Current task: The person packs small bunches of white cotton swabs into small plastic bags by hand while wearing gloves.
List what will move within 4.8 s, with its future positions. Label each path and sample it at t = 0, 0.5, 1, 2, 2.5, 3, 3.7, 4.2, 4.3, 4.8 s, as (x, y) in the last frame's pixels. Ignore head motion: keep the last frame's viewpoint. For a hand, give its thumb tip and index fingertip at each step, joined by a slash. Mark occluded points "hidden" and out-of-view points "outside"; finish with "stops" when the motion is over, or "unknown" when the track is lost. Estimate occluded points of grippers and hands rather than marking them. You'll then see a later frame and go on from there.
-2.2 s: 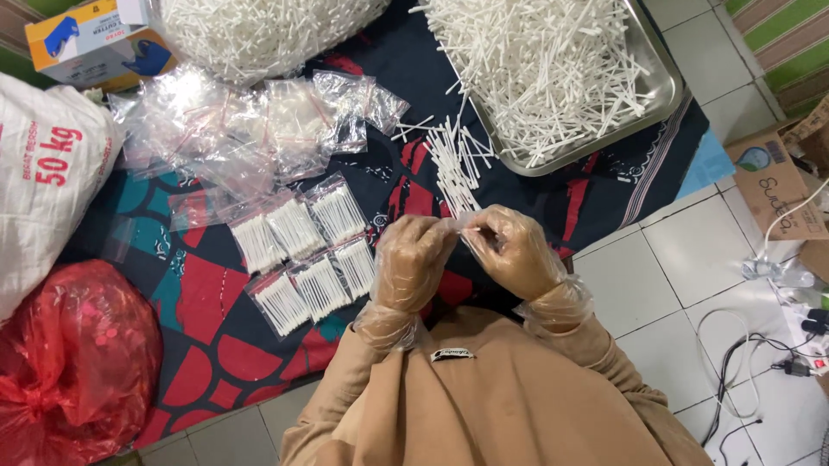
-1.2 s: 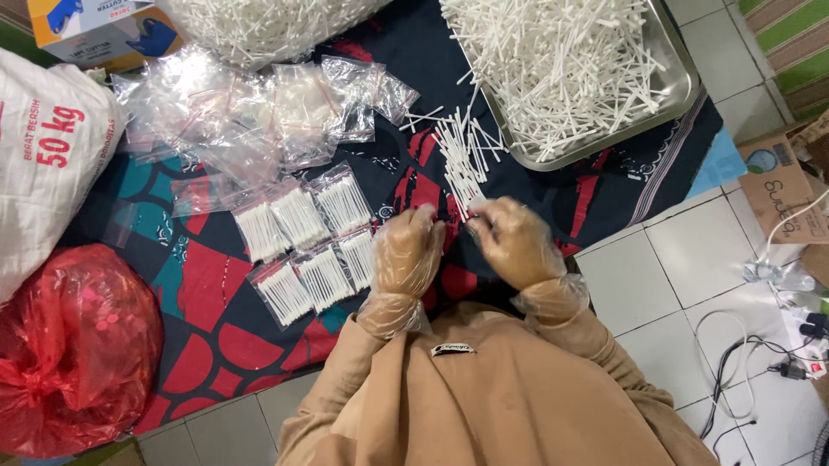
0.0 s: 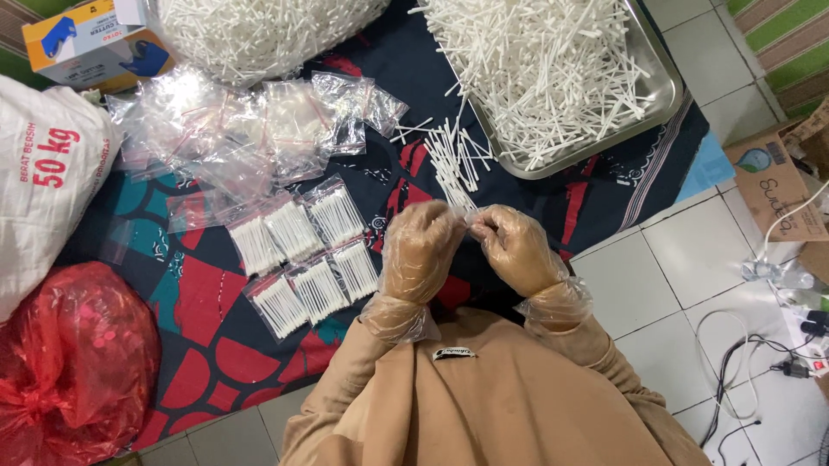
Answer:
left hand: (464, 222)/(459, 216) (420, 251)/(408, 239) (431, 236)/(421, 228) (463, 217)/(451, 195) (428, 228)/(431, 224) (414, 247)/(405, 236) (427, 247)/(423, 231) (441, 254)/(441, 254) (444, 257)/(443, 259) (432, 244)/(427, 245)
right hand: (475, 223)/(475, 226) (433, 263)/(433, 232) (459, 230)/(458, 219) (489, 208)/(490, 214) (443, 239)/(440, 231) (456, 237)/(461, 235) (447, 253)/(447, 254) (433, 248)/(434, 244) stops

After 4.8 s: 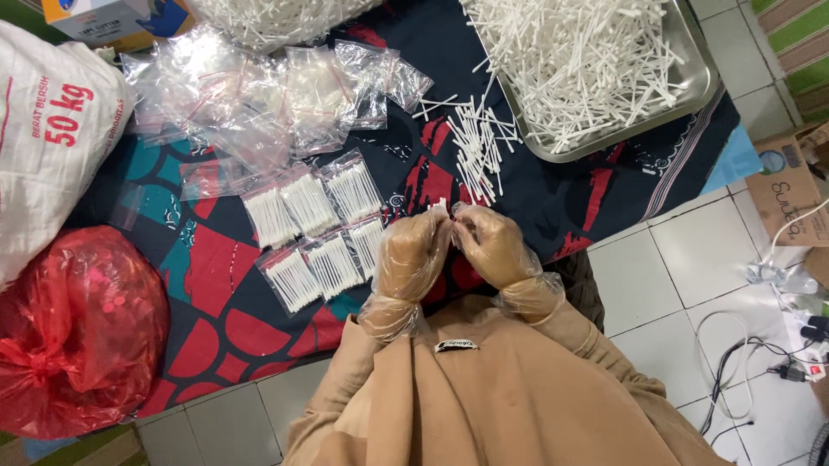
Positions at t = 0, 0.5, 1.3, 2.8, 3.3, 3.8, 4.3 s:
small bunch of white cotton swabs: (442, 212) hidden hidden (451, 232) (451, 232) (451, 232) (442, 219)
left hand: (456, 223)/(451, 223) (479, 208)/(464, 195) (488, 203)/(477, 184) (443, 156)/(433, 161) (439, 147)/(435, 169) (451, 190)/(452, 183) (441, 209)/(436, 195)
right hand: (455, 224)/(455, 220) (495, 185)/(502, 181) (511, 188)/(512, 191) (453, 168)/(447, 161) (462, 162)/(461, 141) (463, 178)/(473, 178) (451, 223)/(455, 223)

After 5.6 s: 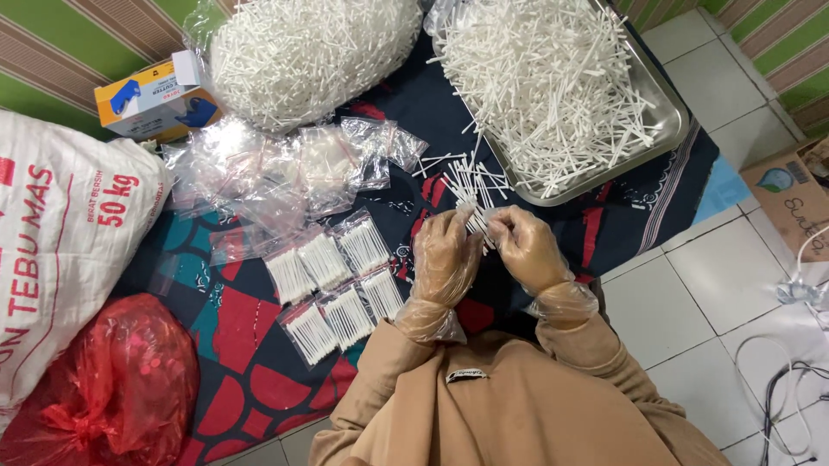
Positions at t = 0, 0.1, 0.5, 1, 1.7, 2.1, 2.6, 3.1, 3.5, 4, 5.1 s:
small bunch of white cotton swabs: hidden hidden (442, 270) (442, 266) (452, 274) (458, 279) (445, 272) (448, 271) (447, 273) (441, 255) hidden
left hand: (479, 235)/(473, 208) (480, 233)/(477, 221) (429, 255)/(425, 255) (442, 275)/(437, 270) (473, 234)/(473, 228) (455, 239)/(450, 241) (439, 288)/(431, 273) (446, 286)/(431, 268) (446, 306)/(437, 275) (444, 277)/(432, 255) (467, 246)/(459, 224)
right hand: (494, 221)/(491, 222) (484, 228)/(478, 230) (453, 268)/(450, 261) (454, 284)/(452, 275) (494, 247)/(497, 247) (489, 246)/(489, 231) (461, 288)/(465, 285) (464, 276)/(472, 280) (465, 306)/(463, 275) (447, 280)/(459, 277) (503, 229)/(506, 231)

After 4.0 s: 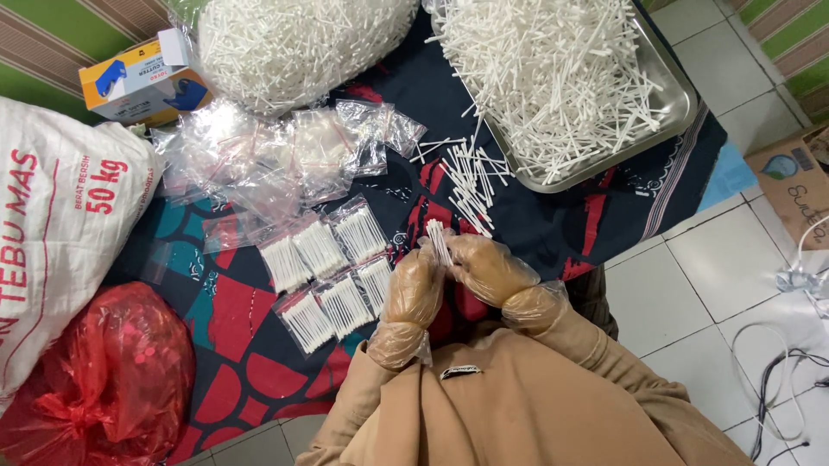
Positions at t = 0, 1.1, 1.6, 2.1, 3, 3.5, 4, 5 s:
left hand: (443, 265)/(430, 243) (466, 234)/(458, 212) (464, 247)/(457, 226) (434, 253)/(426, 267) (430, 235)/(425, 225) (443, 237)/(435, 239) (434, 257)/(424, 241) (481, 246)/(476, 216)
right hand: (446, 269)/(458, 265) (503, 217)/(506, 219) (492, 264)/(489, 266) (458, 234)/(458, 229) (454, 218)/(461, 218) (434, 228)/(441, 228) (456, 239)/(454, 238) (494, 225)/(503, 225)

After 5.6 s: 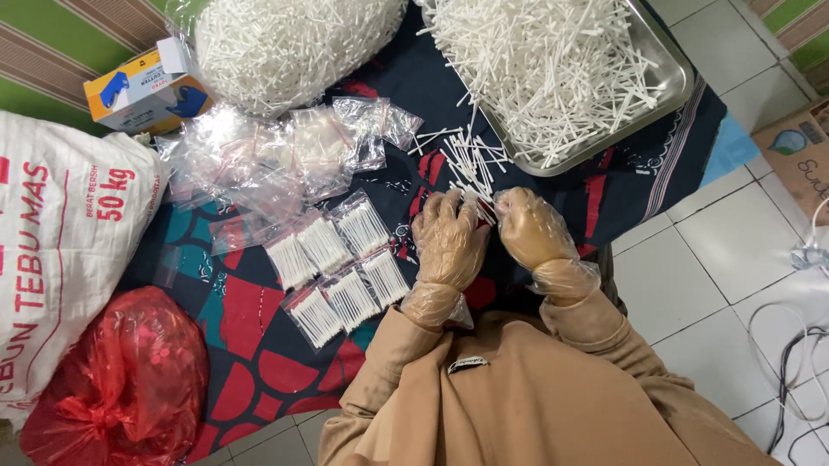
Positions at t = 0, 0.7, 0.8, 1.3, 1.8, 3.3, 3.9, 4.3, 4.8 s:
small clear zip bag: hidden hidden hidden hidden hidden (352, 134) (397, 191) (428, 254) (444, 290)
left hand: (486, 234)/(473, 201) (445, 221)/(421, 194) (434, 226)/(415, 201) (416, 222)/(400, 203) (362, 196)/(332, 180) (351, 183)/(339, 168) (377, 195)/(383, 183) (404, 243)/(418, 235) (424, 276)/(429, 275)
right hand: (506, 212)/(506, 210) (468, 249)/(461, 251) (463, 255)/(453, 255) (460, 234)/(453, 231) (374, 206)/(370, 194) (361, 164)/(360, 152) (415, 180)/(414, 172) (447, 237)/(451, 226) (457, 281)/(459, 283)

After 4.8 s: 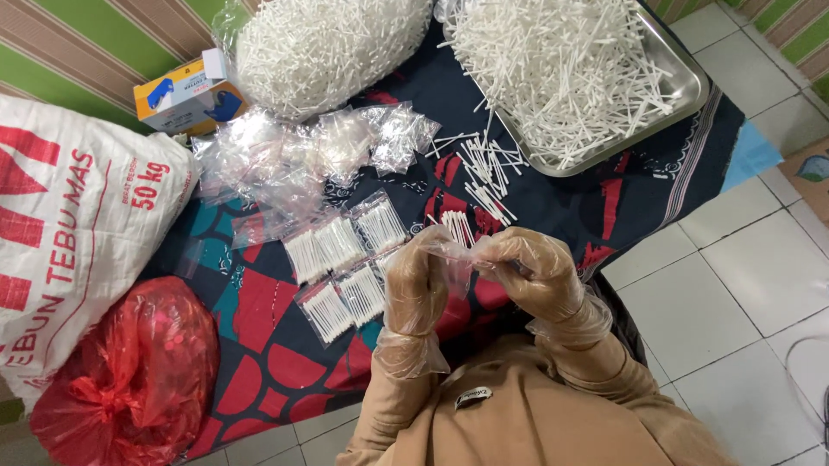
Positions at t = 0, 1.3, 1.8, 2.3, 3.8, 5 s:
small clear zip bag: (457, 264) (473, 289) (465, 277) (462, 246) (440, 258) (439, 257)
left hand: (437, 248)/(442, 249) (465, 273)/(476, 254) (448, 252)/(454, 249) (431, 258)/(404, 230) (469, 255)/(440, 234) (462, 246)/(434, 229)
right hand: (470, 256)/(472, 256) (479, 307)/(489, 302) (479, 297)/(485, 294) (478, 267)/(481, 262) (455, 259)/(451, 249) (459, 229)/(468, 232)

